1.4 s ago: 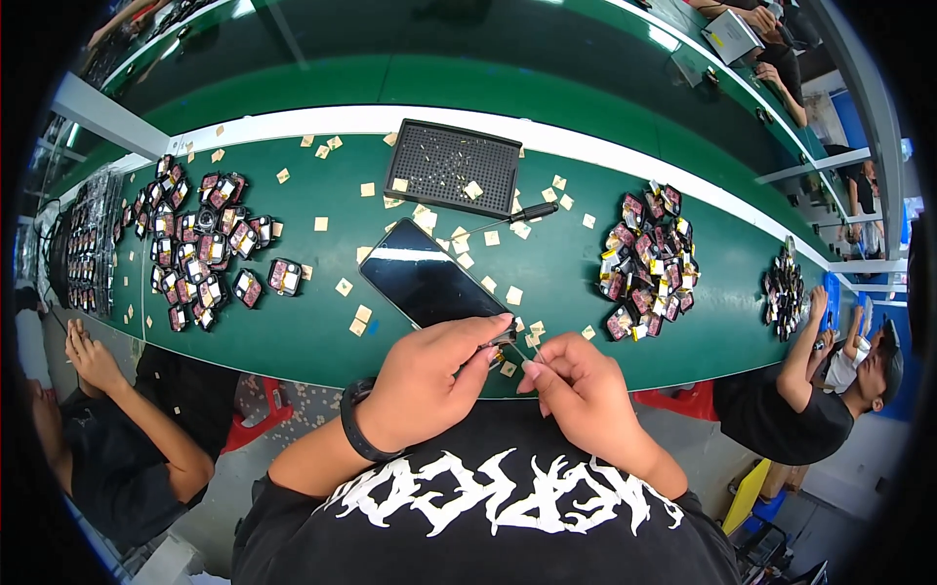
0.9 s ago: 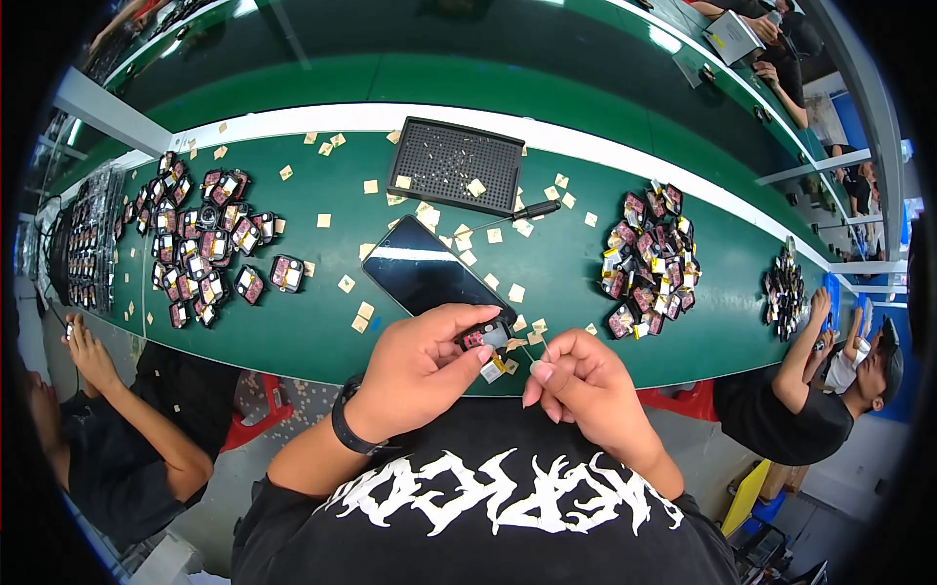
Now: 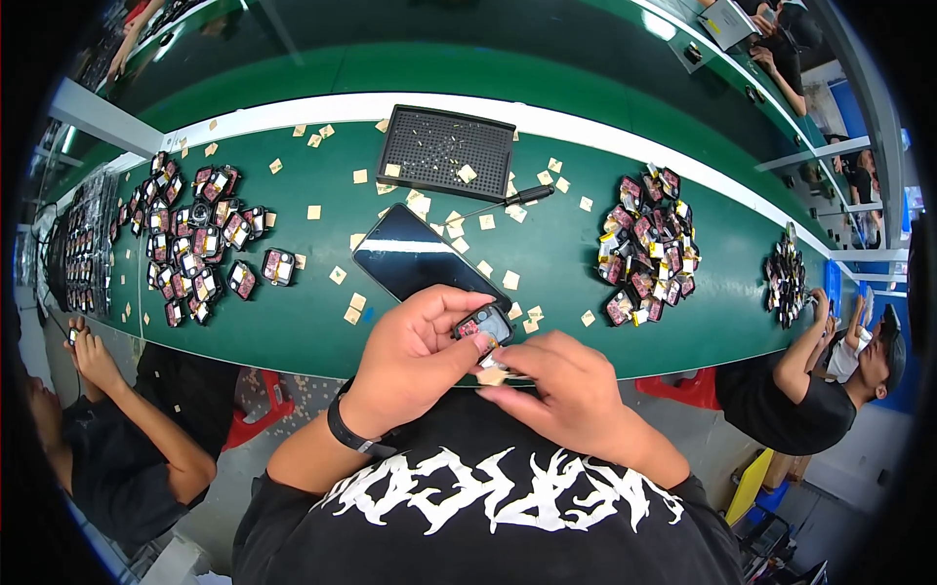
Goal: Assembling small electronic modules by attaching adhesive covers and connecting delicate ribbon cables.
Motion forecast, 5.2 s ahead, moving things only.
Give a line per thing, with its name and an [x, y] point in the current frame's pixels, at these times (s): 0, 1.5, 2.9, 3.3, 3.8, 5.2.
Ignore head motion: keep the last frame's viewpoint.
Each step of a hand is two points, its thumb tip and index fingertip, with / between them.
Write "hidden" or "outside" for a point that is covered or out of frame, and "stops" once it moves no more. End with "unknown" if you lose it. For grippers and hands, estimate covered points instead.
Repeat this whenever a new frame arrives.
black module with red circuit board: [482, 328] [494, 333] [375, 288] [416, 291] [532, 329] [553, 369]
metal tweezers: [515, 379] hidden hidden hidden hidden [570, 386]
left hand: [481, 340]/[486, 299] [493, 352]/[497, 318] [372, 295]/[378, 263] [402, 323]/[412, 254] [495, 368]/[534, 288] [513, 387]/[561, 322]
right hand: [495, 388]/[504, 352] [514, 332]/[520, 325] [589, 276]/[591, 246] [671, 251]/[636, 308] [671, 292]/[632, 291] [596, 395]/[593, 374]

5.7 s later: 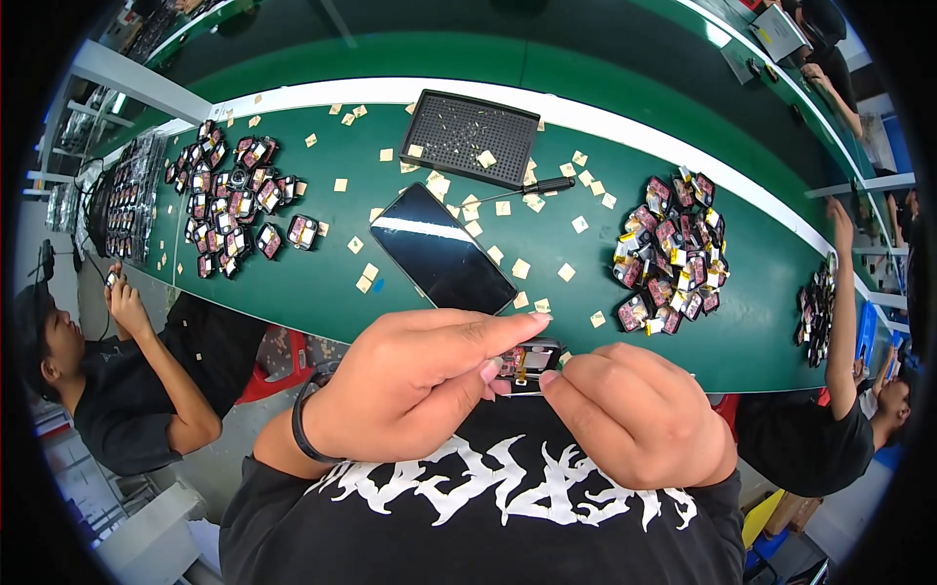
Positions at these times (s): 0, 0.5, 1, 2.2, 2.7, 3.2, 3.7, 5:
black module with red circuit board: [527, 364] [458, 323] [408, 313] [405, 325] [407, 329] [410, 331] [424, 331] [414, 340]
metal tweezers: [536, 383] [558, 334] [544, 322] [454, 368] [450, 371] [453, 372] [457, 365] [449, 371]
left hand: [485, 362]/[541, 320] [459, 339]/[474, 297] [403, 326]/[431, 280] [401, 342]/[442, 291] [404, 340]/[446, 294] [407, 339]/[449, 296] [424, 351]/[448, 312] [404, 357]/[436, 312]
right hand: [571, 404]/[564, 378] [585, 364]/[572, 332] [558, 332]/[552, 318] [492, 383]/[476, 352] [490, 389]/[474, 360] [493, 391]/[475, 360] [505, 396]/[481, 359] [489, 394]/[466, 358]

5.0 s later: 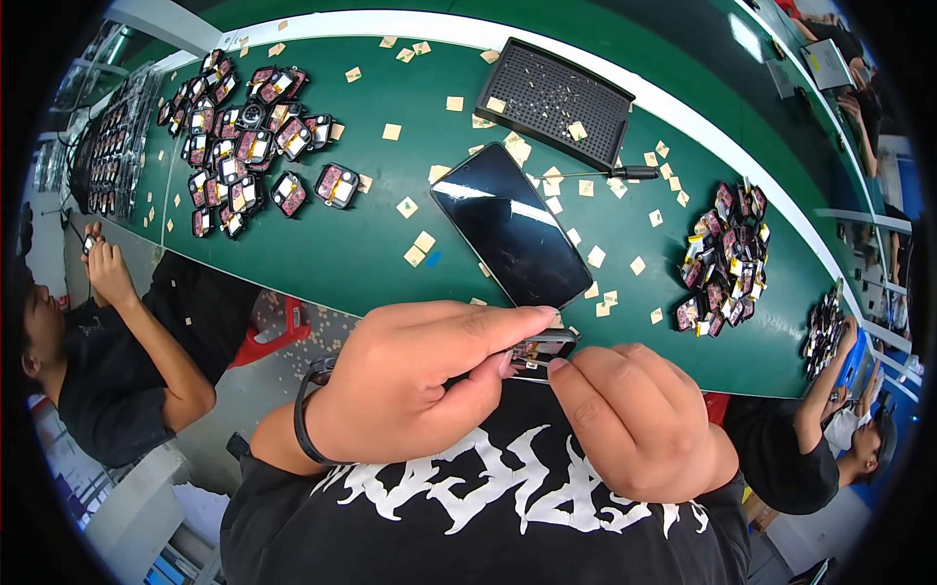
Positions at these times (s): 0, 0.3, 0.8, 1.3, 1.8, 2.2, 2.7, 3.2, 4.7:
black module with red circuit board: [539, 352] [528, 345] [399, 255] [496, 150] [533, 67] [362, 123] [354, 132] [361, 124] [361, 124]
black module with red circuit board: [687, 313] [687, 313] hidden hidden hidden hidden hidden hidden [609, 288]
metal tweezers: [537, 374] [529, 371] [616, 279] [616, 248] [610, 259] [636, 282] hidden hidden [609, 329]
left hand: [486, 357]/[544, 311] [473, 348]/[526, 308] [383, 257]/[398, 243] [489, 153]/[490, 147] [525, 66]/[521, 71] [361, 122]/[361, 118] [360, 118]/[337, 114] [484, 209]/[481, 194] [572, 294]/[586, 258]
right hand: [577, 399]/[567, 363] [571, 401]/[558, 364] [614, 294]/[621, 283] [623, 266]/[628, 248] [613, 277]/[619, 261] [628, 288]/[640, 273] [657, 282]/[683, 259] [664, 274]/[672, 281] [613, 343]/[622, 327]

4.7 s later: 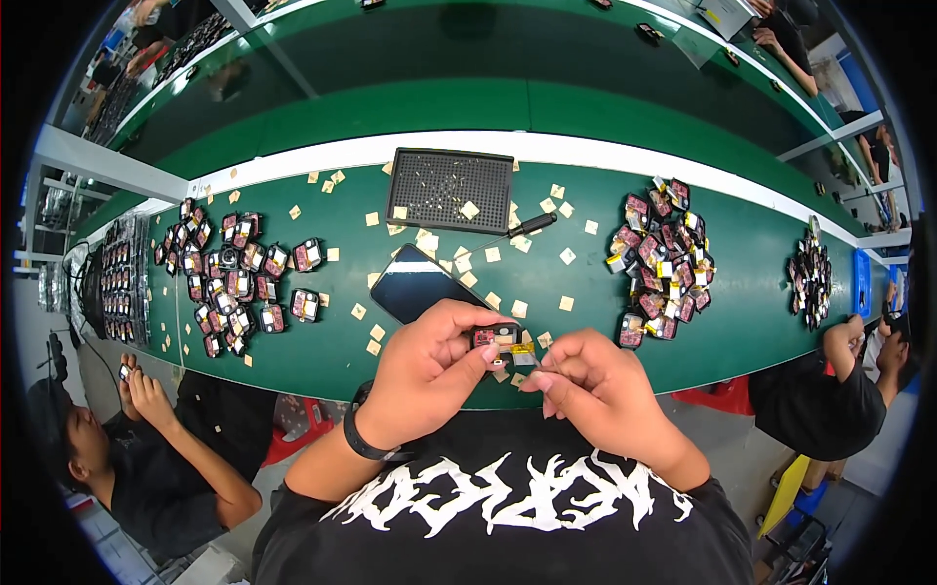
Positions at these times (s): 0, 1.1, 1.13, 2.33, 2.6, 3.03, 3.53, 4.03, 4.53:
black module with red circuit board: [498, 341] [505, 351] [502, 350] [490, 354] [491, 357] [495, 354] [502, 349] [502, 354] [506, 361]
metal tweezers: [536, 369] [563, 382] [563, 383] [552, 376] [570, 388] hidden hidden hidden hidden
left hand: [491, 349]/[496, 317] [488, 362]/[492, 344] [488, 361]/[492, 342] [484, 361]/[477, 344] [489, 362]/[479, 344] [498, 361]/[487, 342] [501, 367]/[498, 344] [501, 374]/[499, 350] [505, 374]/[510, 349]
right hand: [542, 379]/[549, 363] [525, 378]/[551, 369] [525, 378]/[551, 369] [523, 380]/[548, 378] [529, 384]/[539, 364] [522, 375]/[527, 360] [521, 363]/[517, 359] [520, 359]/[525, 347] [521, 363]/[517, 348]

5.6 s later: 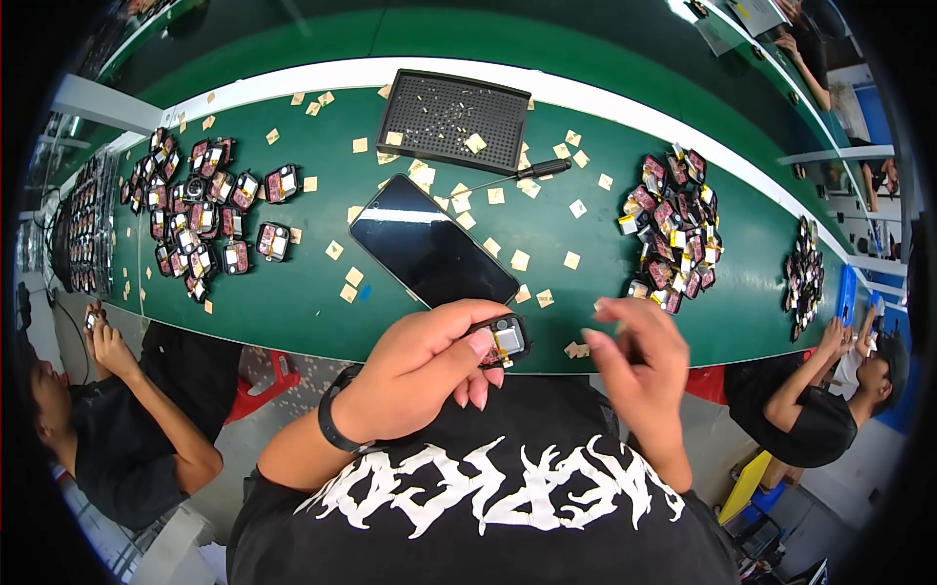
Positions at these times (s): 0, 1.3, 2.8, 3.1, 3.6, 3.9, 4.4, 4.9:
black module with red circuit board: [499, 339] [283, 284] stops
black module with red circuit board: hidden [508, 348] [467, 328] [483, 329] [483, 334] [487, 335] [497, 336] [505, 332]
metal tweezers: hidden [541, 401] [541, 343] [532, 345] [539, 347] [542, 350] [548, 353] [554, 357]
left hand: [484, 335]/[510, 325] [320, 277]/[341, 252] [473, 343]/[487, 294] [484, 340]/[503, 288] [484, 348]/[506, 310] [487, 353]/[506, 307] [478, 349]/[509, 298] [486, 346]/[522, 297]
right hand: [594, 338]/[601, 305] [539, 371]/[533, 363] [545, 358]/[539, 344] [517, 354]/[526, 349] [522, 361]/[534, 354] [525, 361]/[534, 334] [516, 349]/[526, 338] [518, 349]/[528, 346]

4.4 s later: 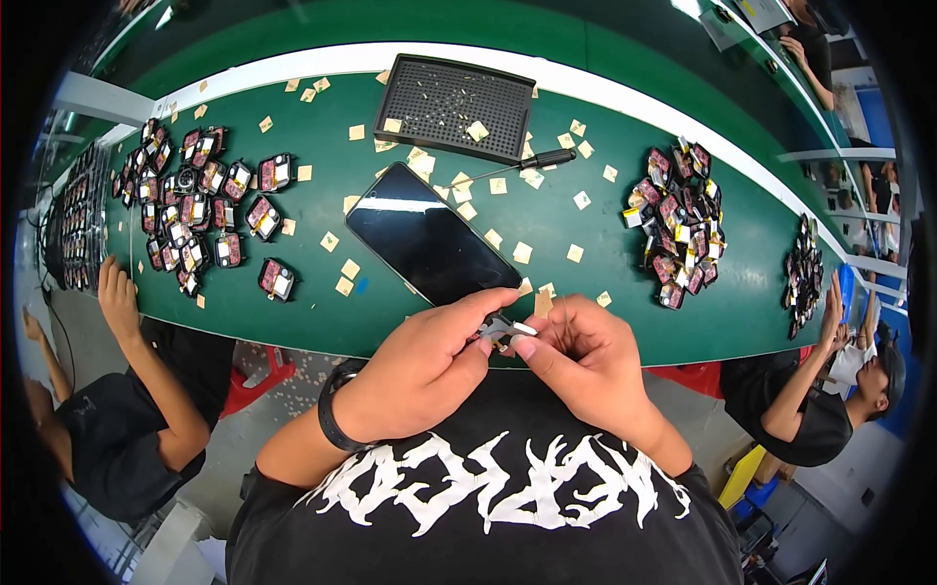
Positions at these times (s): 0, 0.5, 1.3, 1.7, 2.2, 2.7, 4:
black module with red circuit board: [499, 332] [508, 327] [496, 340] [470, 319] [475, 288] [395, 257] [290, 240]
black module with red circuit board: [672, 295] [672, 295] [672, 295] [672, 295] [674, 301] [646, 316] [464, 323]
metal tweezers: [551, 350] [558, 354] hidden hidden [668, 325] [662, 343] [553, 319]
left hand: [480, 345]/[511, 293] [488, 342]/[525, 291] [486, 359]/[526, 288] [463, 328]/[476, 307] [455, 311]/[478, 264] [384, 281]/[399, 249] [469, 343]/[489, 296]
right hand: [519, 345]/[528, 334] [521, 345]/[530, 342] [503, 341]/[511, 334] [517, 334]/[513, 314] [672, 333]/[682, 310] [657, 344]/[661, 333] [542, 338]/[537, 309]

